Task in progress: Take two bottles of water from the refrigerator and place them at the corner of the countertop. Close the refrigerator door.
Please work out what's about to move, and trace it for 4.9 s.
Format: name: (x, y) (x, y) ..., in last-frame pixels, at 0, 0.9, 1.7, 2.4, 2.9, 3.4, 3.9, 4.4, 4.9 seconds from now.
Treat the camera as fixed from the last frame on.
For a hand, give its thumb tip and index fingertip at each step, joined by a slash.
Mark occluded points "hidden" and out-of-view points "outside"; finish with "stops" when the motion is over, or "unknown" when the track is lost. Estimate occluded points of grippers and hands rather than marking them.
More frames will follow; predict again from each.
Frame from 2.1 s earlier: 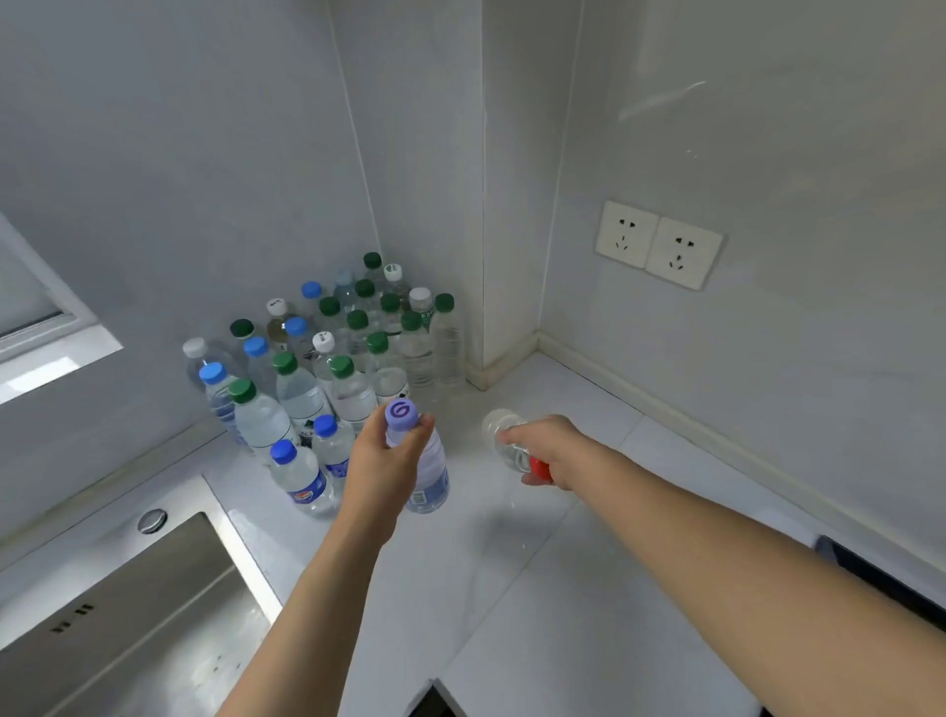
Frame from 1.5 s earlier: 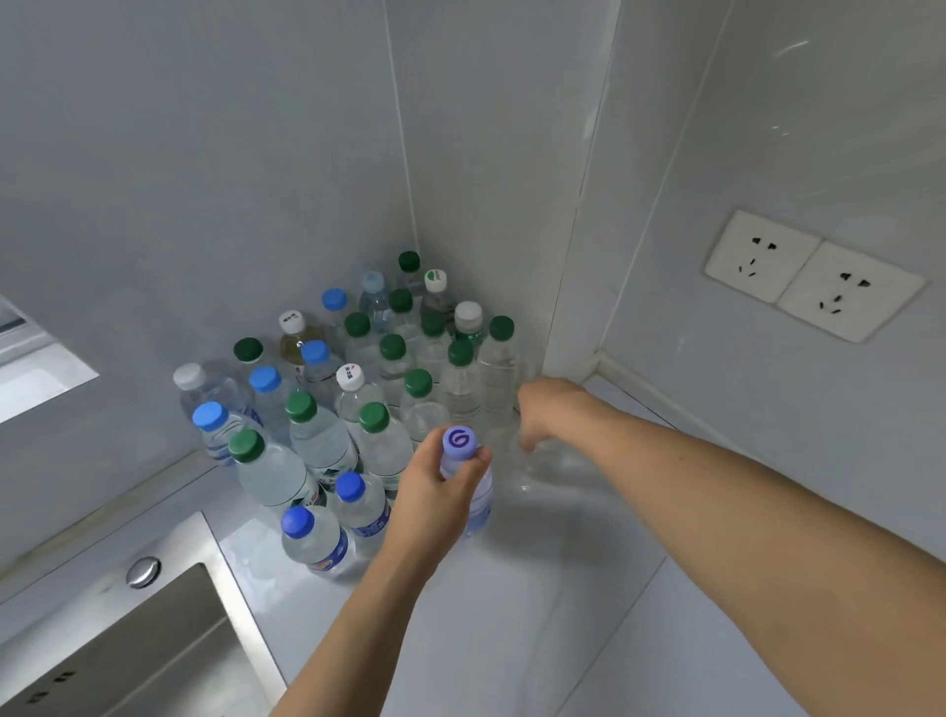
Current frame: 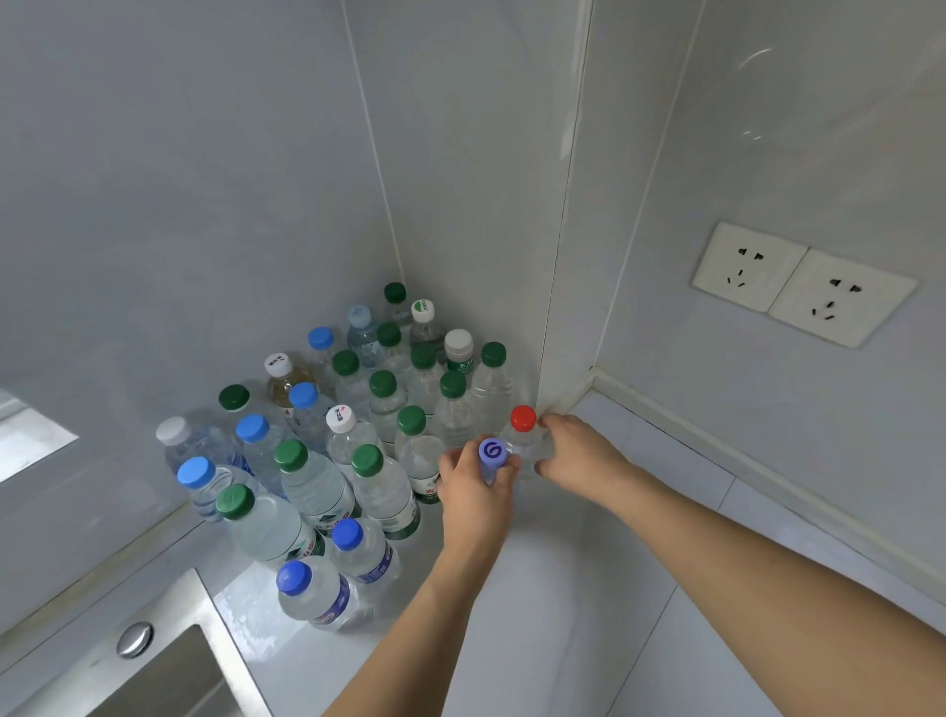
water bottle with purple cap and blue label: (492, 470) (493, 482) (570, 683) hidden hidden hidden hidden hidden hidden
left hand: (511, 454)/(500, 445) (511, 471)/(469, 434) outside unknown
right hand: (539, 461)/(539, 429) (632, 514)/(634, 463) outside unknown

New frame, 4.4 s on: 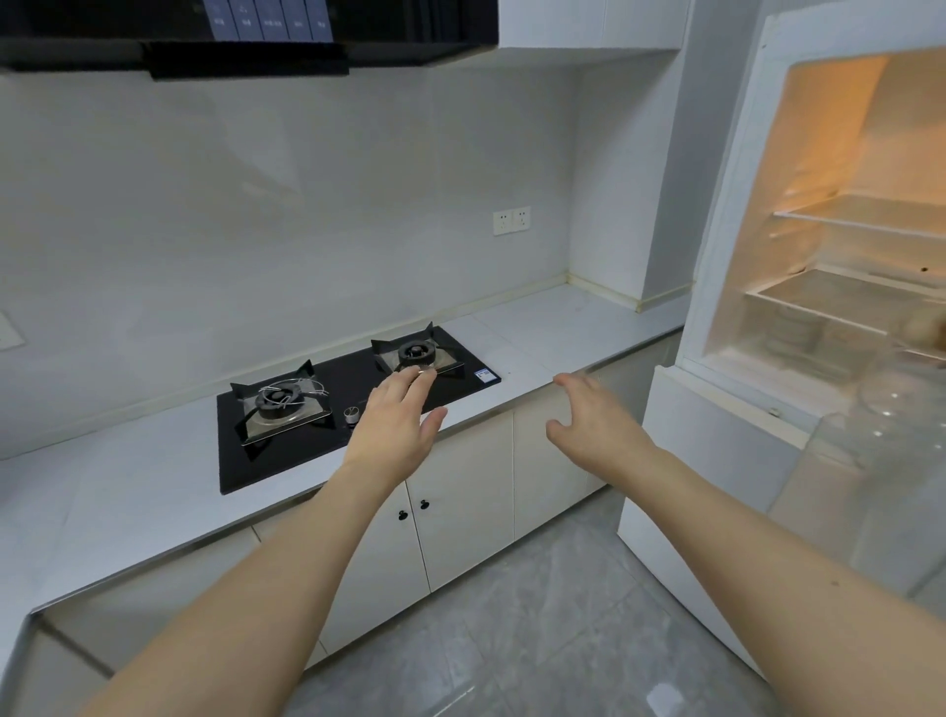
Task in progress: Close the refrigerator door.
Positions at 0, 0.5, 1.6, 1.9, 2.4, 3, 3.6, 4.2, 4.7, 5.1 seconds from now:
white Siemens refrigerator door: (879, 495) (879, 495) (879, 495) outside (909, 340) (856, 319) (843, 286) (840, 269) (821, 249) (846, 239)
left hand: (439, 406)/(429, 368) (585, 461)/(556, 409) outside outside outside outside (870, 186)/(867, 73) (777, 170)/(760, 84) (747, 138)/(724, 86) (740, 131)/(723, 88)
right hand: (553, 415)/(556, 372) (744, 465)/(728, 398) unknown

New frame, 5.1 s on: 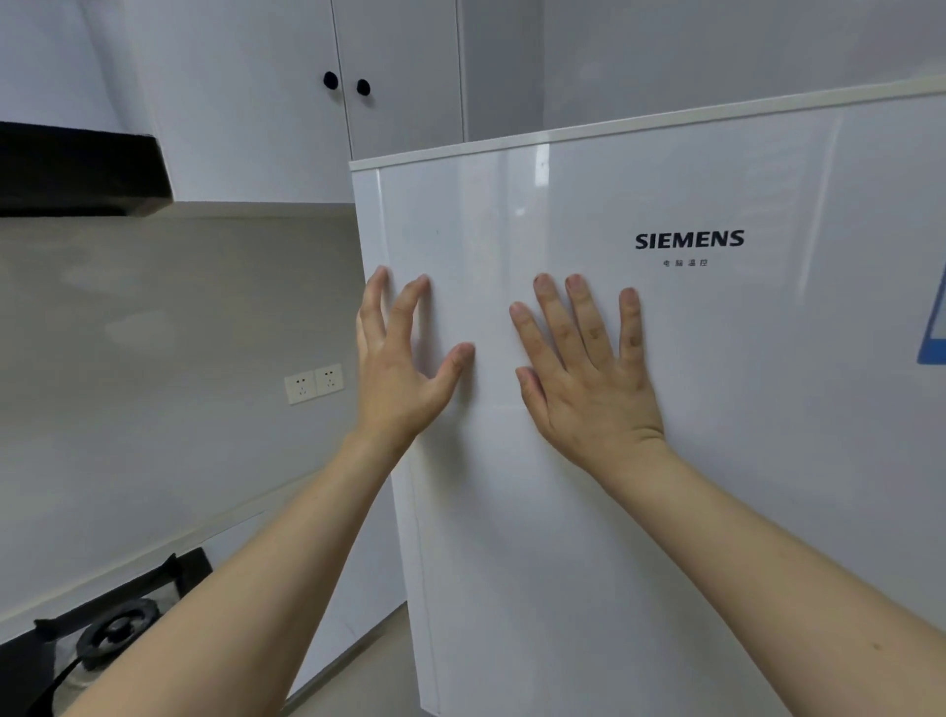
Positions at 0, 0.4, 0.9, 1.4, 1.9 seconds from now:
white Siemens refrigerator door: (673, 429) (639, 405) (650, 386) (646, 363) (661, 389)
left hand: (467, 340)/(426, 280) (495, 323)/(465, 273) (521, 307)/(499, 267) (529, 296)/(516, 263) (526, 302)/(515, 267)
right hand: (530, 361)/(528, 296) (548, 341)/(547, 287) (565, 328)/(568, 283) (580, 322)/(581, 280) (570, 328)/(579, 281)

